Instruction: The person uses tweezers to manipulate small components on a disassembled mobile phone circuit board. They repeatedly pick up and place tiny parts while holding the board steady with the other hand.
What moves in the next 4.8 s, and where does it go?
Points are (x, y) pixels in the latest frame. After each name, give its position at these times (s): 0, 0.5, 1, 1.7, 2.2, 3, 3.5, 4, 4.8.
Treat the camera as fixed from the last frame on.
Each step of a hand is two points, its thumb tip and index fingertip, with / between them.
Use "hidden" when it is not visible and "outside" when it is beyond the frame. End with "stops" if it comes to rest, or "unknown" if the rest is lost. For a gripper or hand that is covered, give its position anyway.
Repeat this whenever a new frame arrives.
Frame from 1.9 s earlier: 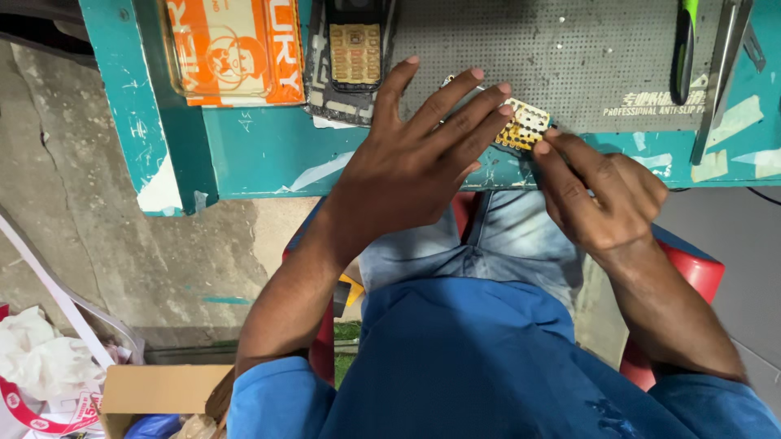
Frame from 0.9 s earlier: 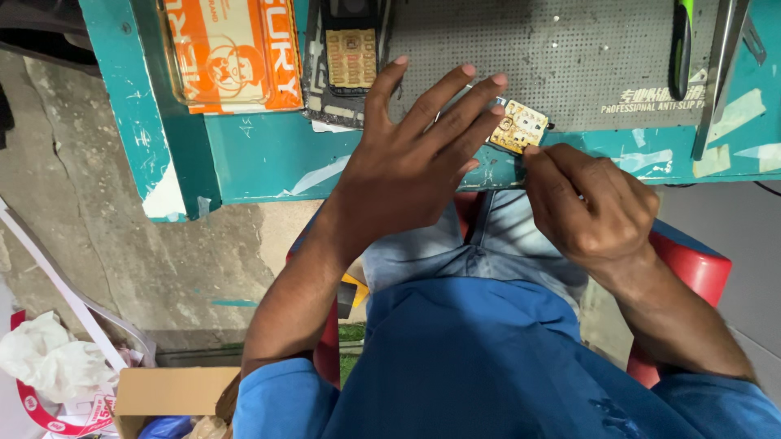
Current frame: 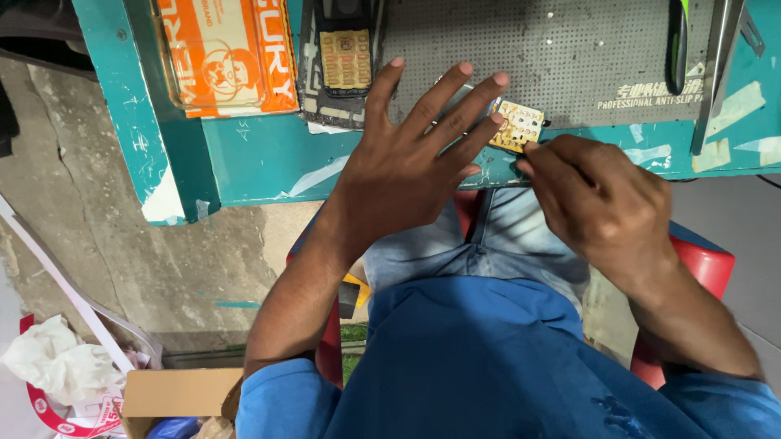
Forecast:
phone circuit board with screen and gold keypad contacts: (492, 116) (493, 114) (491, 113) (494, 114) (496, 145) (491, 153) (518, 187) (505, 195) (528, 162)
long metal tweezers: (718, 69) (718, 69) (718, 69) (718, 69) (718, 69) (718, 69) (718, 69) (718, 69) (703, 182)
left hand: (477, 173)/(493, 117) (479, 174)/(488, 111) (483, 165)/(487, 107) (481, 163)/(495, 111) (489, 195)/(503, 143) (489, 203)/(500, 157) (510, 227)/(522, 189) (501, 230)/(512, 194) (516, 190)/(523, 163)
right hand: (525, 162)/(533, 150) (519, 162)/(530, 145) (529, 189)/(540, 154) (524, 151)/(591, 58) (542, 176)/(605, 78) (540, 185)/(562, 118) (579, 228)/(586, 202) (724, 146)/(774, 119) (674, 199)/(709, 195)

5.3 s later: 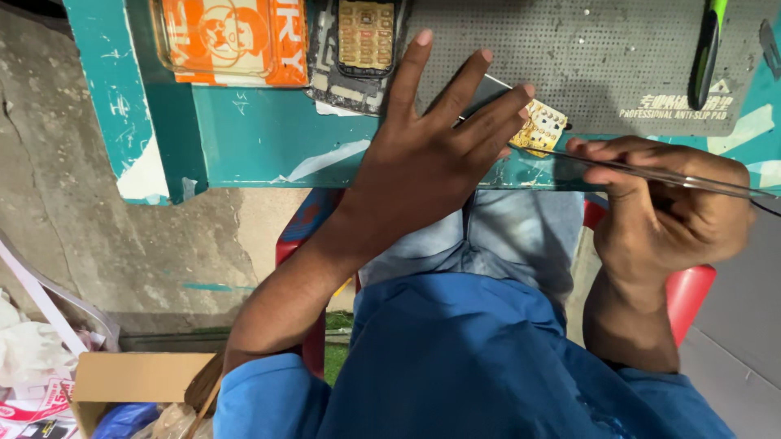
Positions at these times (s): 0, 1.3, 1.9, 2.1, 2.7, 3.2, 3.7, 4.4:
long metal tweezers: (659, 176) (649, 189) (661, 180) (669, 166) (674, 144) (676, 127) (661, 109) (697, 116)
left hand: (489, 146)/(505, 112) (503, 138)/(506, 113) (507, 138)/(509, 114) (507, 138)/(510, 114) (500, 143)/(505, 121) stops
right hand: (622, 143)/(647, 159) (626, 165)/(633, 166) (639, 155)/(660, 158) (645, 138)/(659, 156) (655, 127)/(678, 140) (648, 104)/(665, 116) (621, 96)/(630, 111) (725, 112)/(705, 122)

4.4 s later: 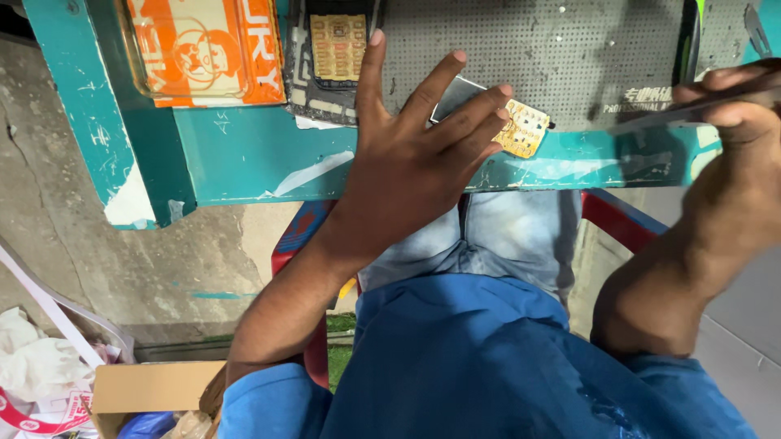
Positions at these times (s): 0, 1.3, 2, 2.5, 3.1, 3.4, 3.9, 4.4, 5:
long metal tweezers: (696, 111) (772, 73) stops
tiny round metal keypad dome: (610, 43) (610, 43) (610, 43) (615, 52) (576, 120) (558, 152) hidden hidden hidden
left hand: (488, 147)/(492, 122) (496, 157)/(493, 88) (493, 155)/(488, 86) (493, 155)/(486, 89) (492, 158)/(488, 89) (504, 157)/(514, 148) (500, 167)/(508, 161) (497, 172)/(502, 162) (506, 153)/(504, 153)
right hand: (731, 99)/(709, 110) (703, 107)/(744, 62) (646, 92)/(638, 62) (632, 99)/(621, 63) (637, 154)/(624, 136) (604, 168)/(565, 156) (563, 180)/(529, 156) (553, 181)/(526, 158) (649, 121)/(648, 97)

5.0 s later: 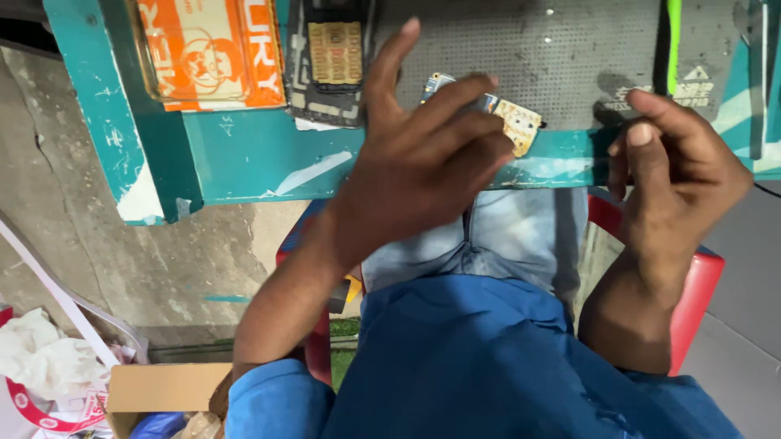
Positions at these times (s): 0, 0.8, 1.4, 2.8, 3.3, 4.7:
phone circuit board with screen and gold keypad contacts: (486, 115) (506, 130) (505, 133) (481, 143) (479, 142) (482, 132)
left hand: (500, 154)/(497, 153) (490, 122)/(484, 124) (489, 120)/(487, 126) (472, 143)/(472, 138) (470, 141)/(476, 136) (489, 123)/(517, 74)
right hand: (638, 124)/(637, 101) (623, 137)/(620, 118) (614, 139)/(614, 118) (519, 156)/(500, 141) (526, 148)/(514, 136) (525, 140)/(516, 130)

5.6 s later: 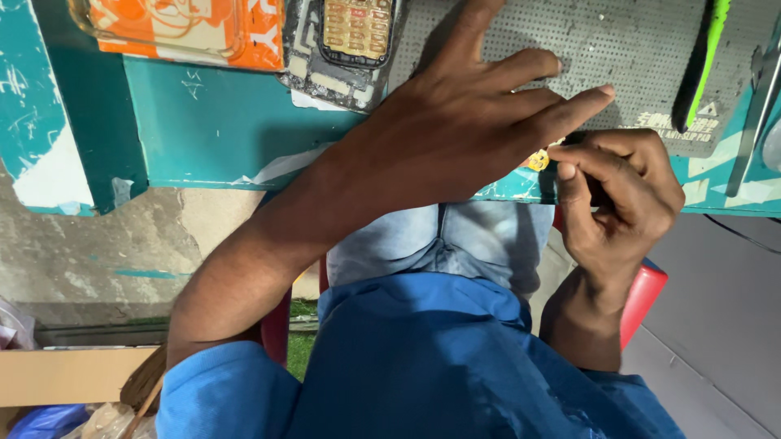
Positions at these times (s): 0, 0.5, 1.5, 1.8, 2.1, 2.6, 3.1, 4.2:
phone circuit board with screen and gold keypad contacts: (522, 146) (524, 146) (523, 147) (527, 145) (528, 145) (528, 145) (529, 144) (540, 139)
left hand: (521, 129)/(578, 96) (522, 137)/(582, 92) (526, 136)/(586, 88) (525, 132)/(591, 87) (527, 133)/(592, 89) (530, 137)/(592, 89) (533, 134)/(593, 90) (534, 120)/(611, 104)
right hand: (561, 156)/(563, 149) (559, 153)/(562, 143) (555, 159)/(557, 147) (557, 155)/(567, 137) (564, 149)/(570, 132) (557, 162)/(564, 141) (567, 164)/(574, 135) (661, 175)/(639, 164)

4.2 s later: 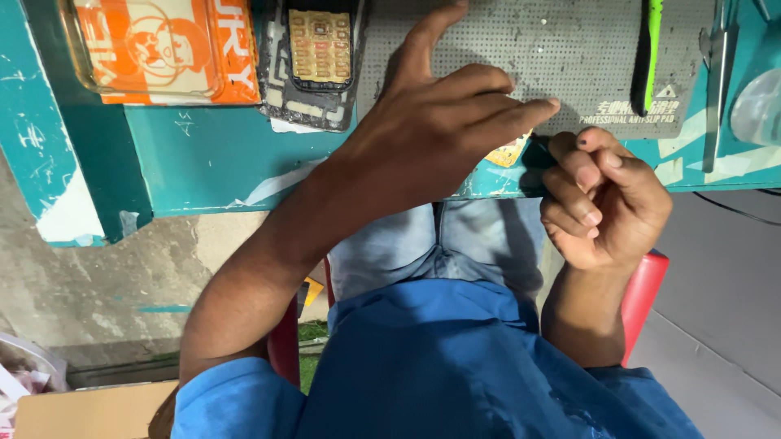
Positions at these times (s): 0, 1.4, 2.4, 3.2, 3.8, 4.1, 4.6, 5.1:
phone circuit board with screen and gold keypad contacts: (493, 139) (478, 122) (493, 127) (494, 145) (483, 140) (493, 148) (490, 134) (486, 134)
left hand: (486, 123)/(547, 101) (528, 152)/(545, 147) (524, 191)/(549, 190) (487, 125)/(506, 126) (532, 164)/(484, 133) (513, 156)/(509, 148) (510, 150)/(536, 131) (521, 167)/(585, 127)
right hand: (616, 159)/(591, 151) (608, 173)/(561, 150) (556, 188)/(557, 180) (546, 151)/(541, 159) (543, 156)/(539, 156) (536, 152)/(534, 154) (541, 155)/(535, 152) (562, 157)/(557, 184)

